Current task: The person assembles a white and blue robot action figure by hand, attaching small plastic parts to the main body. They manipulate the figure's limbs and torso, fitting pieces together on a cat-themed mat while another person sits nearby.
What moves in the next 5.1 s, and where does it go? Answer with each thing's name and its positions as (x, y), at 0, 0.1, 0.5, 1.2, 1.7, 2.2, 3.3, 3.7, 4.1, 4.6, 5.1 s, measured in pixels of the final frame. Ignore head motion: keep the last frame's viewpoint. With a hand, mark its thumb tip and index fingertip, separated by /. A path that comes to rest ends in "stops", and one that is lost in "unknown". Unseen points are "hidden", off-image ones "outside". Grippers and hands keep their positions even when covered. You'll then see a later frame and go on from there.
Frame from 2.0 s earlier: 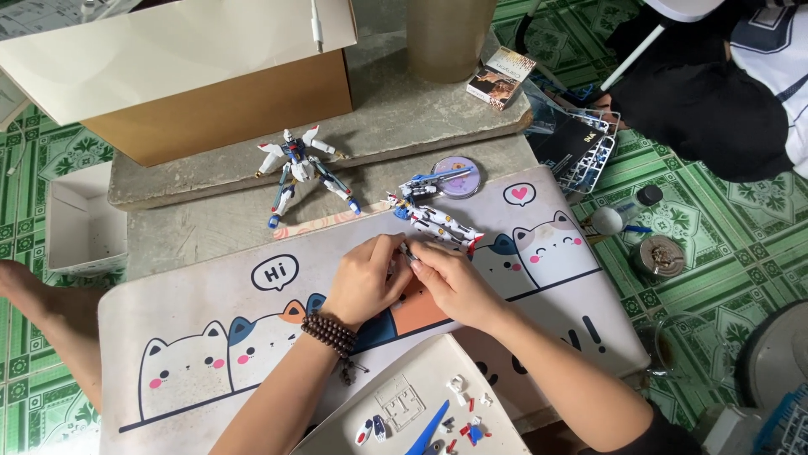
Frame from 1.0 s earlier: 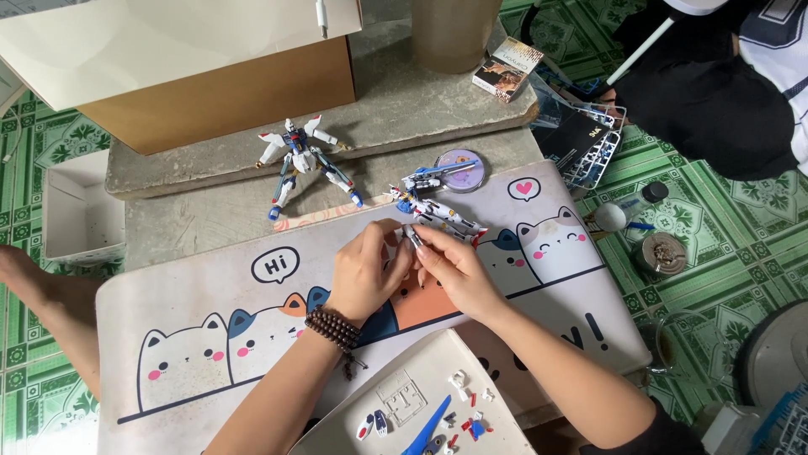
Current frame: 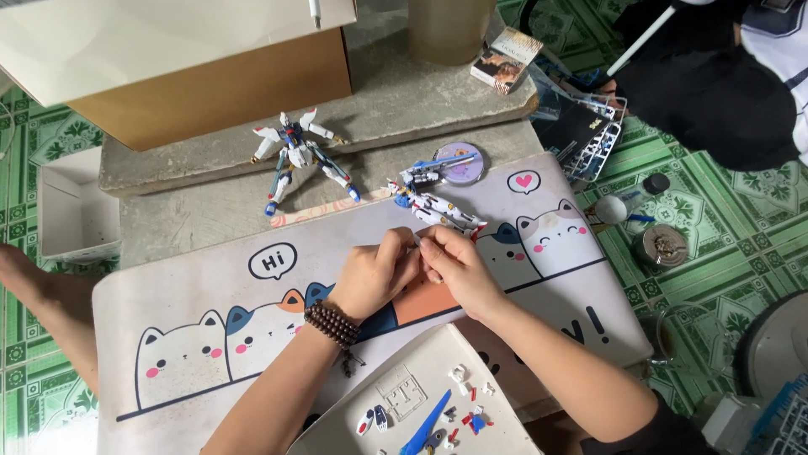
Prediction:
small white and grey robot limb part: (417, 239) (421, 239) (428, 221) (421, 231) (420, 234) (421, 235) (418, 232) (418, 231) (420, 235) hidden hidden
left hand: (413, 247)/(411, 242) (413, 253)/(413, 247) (407, 256)/(406, 246) (388, 232)/(402, 237) (409, 240)/(411, 226) (409, 237)/(414, 225) (400, 233)/(414, 230) (412, 235)/(422, 222) (418, 240)/(427, 228) (421, 244)/(429, 234) (420, 243)/(425, 238)
right hand: (422, 238)/(411, 247) (425, 235)/(414, 244) (437, 224)/(421, 222) (429, 233)/(413, 225) (418, 245)/(416, 223) (423, 242)/(417, 231) (426, 240)/(418, 237) (429, 235)/(418, 221) (426, 237)/(416, 228) (425, 241)/(413, 223) (428, 251)/(415, 224)

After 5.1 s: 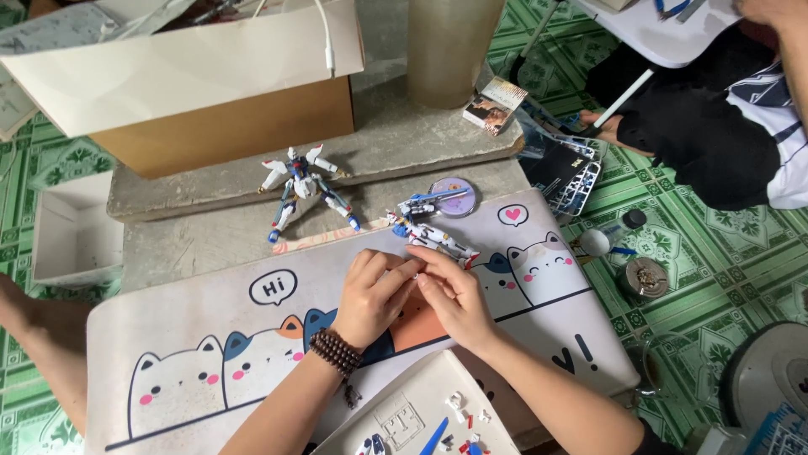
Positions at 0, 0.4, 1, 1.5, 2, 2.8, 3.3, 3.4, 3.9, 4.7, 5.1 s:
small white and grey robot limb part: hidden hidden hidden hidden (421, 276) (419, 272) (418, 269) (418, 269) (412, 261) stops
left hand: (415, 270)/(420, 265) (417, 274)/(421, 268) (417, 274)/(420, 278) (418, 275)/(420, 280) (420, 277)/(423, 268) (411, 278)/(432, 272) (417, 277)/(428, 268) (417, 273)/(423, 260) (404, 263)/(411, 252) stops
right hand: (422, 278)/(410, 252) (418, 277)/(402, 260) (427, 285)/(408, 276) (431, 285)/(410, 274) (431, 279)/(410, 257) (433, 284)/(416, 272) (432, 280)/(413, 267) (432, 271)/(414, 251) (417, 276)/(414, 245) (417, 272)/(411, 261) (416, 273)/(411, 262)

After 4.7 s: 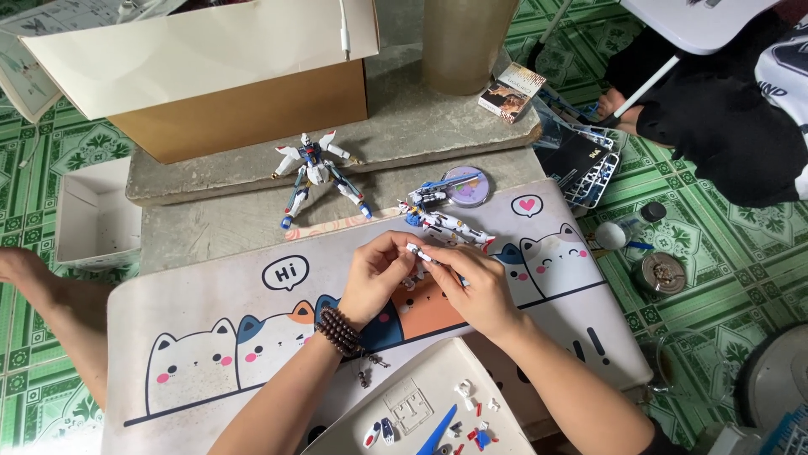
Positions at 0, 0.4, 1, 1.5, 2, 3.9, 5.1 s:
small white and grey robot limb part: (418, 252) (418, 251) (417, 248) (413, 248) (420, 254) (408, 232) (424, 241)
left hand: (411, 256)/(421, 245) (411, 255)/(420, 245) (419, 258)/(421, 246) (419, 257)/(421, 247) (417, 257)/(420, 249) (410, 246)/(411, 231) (422, 244)/(422, 245)

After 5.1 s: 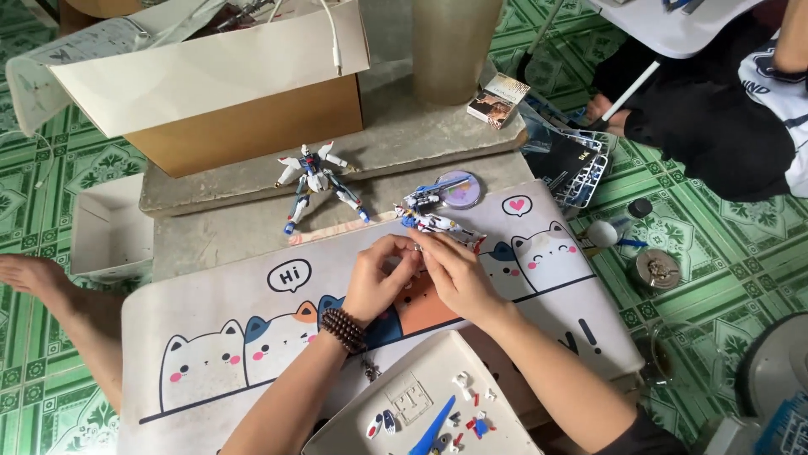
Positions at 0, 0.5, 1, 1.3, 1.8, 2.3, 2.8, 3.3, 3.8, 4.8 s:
small white and grey robot limb part: (415, 246) (405, 243) (398, 238) (396, 239) (403, 244) (403, 241) (418, 247) (417, 254) (420, 242) (406, 248)
left hand: (414, 249)/(415, 250) (404, 251)/(409, 252) (401, 254)/(406, 253) (400, 253)/(404, 254) (402, 249)/(402, 255) (404, 252)/(408, 254) (401, 251)/(415, 267) (415, 266)/(417, 275) (418, 260)/(421, 252) (409, 255)/(413, 246)
right hand: (425, 251)/(405, 230) (422, 257)/(403, 235) (419, 254)/(401, 236) (419, 253)/(400, 237) (419, 247)/(408, 235) (415, 252)/(404, 238) (423, 249)/(419, 240) (420, 255)/(412, 242) (424, 253)/(421, 239) (418, 264)/(409, 238)

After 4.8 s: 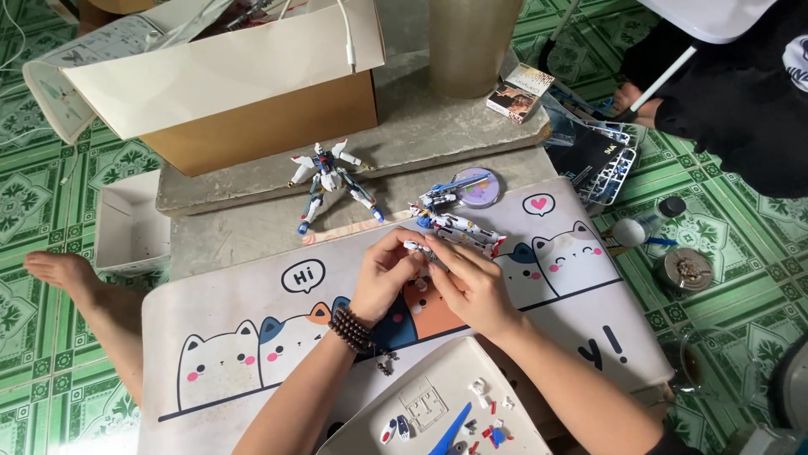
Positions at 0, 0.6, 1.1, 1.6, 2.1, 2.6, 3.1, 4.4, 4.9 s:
small white and grey robot limb part: (418, 248) (421, 244) (415, 245) (420, 246) (416, 241) (389, 228) (401, 236) (424, 245) (429, 245)
left hand: (421, 255)/(425, 245) (422, 253)/(431, 244) (415, 252)/(426, 246) (423, 254)/(426, 254) (420, 242)/(428, 252) (382, 223)/(398, 231) (387, 225)/(410, 235) (423, 255)/(439, 247) (425, 256)/(441, 255)
right hand: (430, 264)/(421, 238) (433, 255)/(429, 247) (429, 254)/(428, 251) (435, 249)/(436, 245) (431, 253)/(430, 231) (439, 253)/(437, 239) (427, 259)/(430, 248) (434, 255)/(431, 259) (439, 253)/(432, 261)

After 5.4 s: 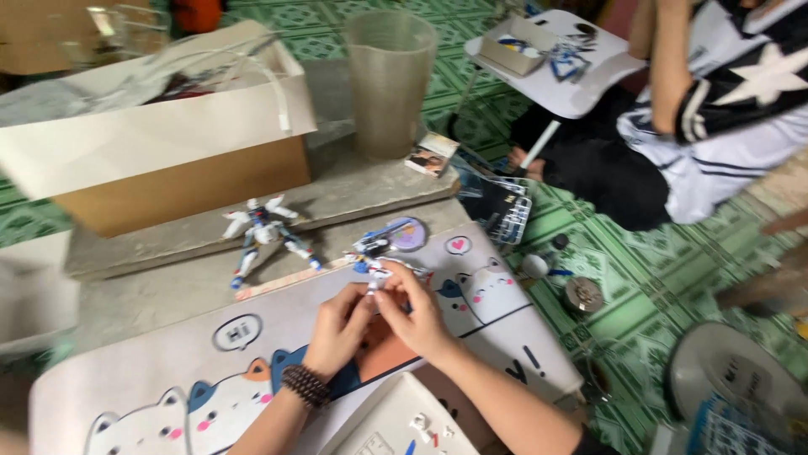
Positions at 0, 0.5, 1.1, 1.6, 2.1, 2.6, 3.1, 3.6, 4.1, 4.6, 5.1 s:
left hand: (369, 301)/(378, 297) (370, 306)/(381, 299) (372, 310)/(365, 304) (369, 309)/(360, 305) (367, 306)/(361, 313) (366, 306)/(364, 312) (370, 309)/(359, 315) (352, 302)/(354, 305) (348, 291)/(359, 296) (357, 301)/(364, 299) (366, 297)/(367, 302)
right hand: (378, 296)/(377, 271) (376, 294)/(367, 288) (372, 299)/(374, 295) (370, 295)/(371, 293) (371, 289)/(368, 293) (372, 291)/(371, 290) (370, 295)/(368, 298) (368, 291)/(366, 295) (383, 283)/(375, 281) (376, 290)/(365, 291) (374, 289)/(366, 289)

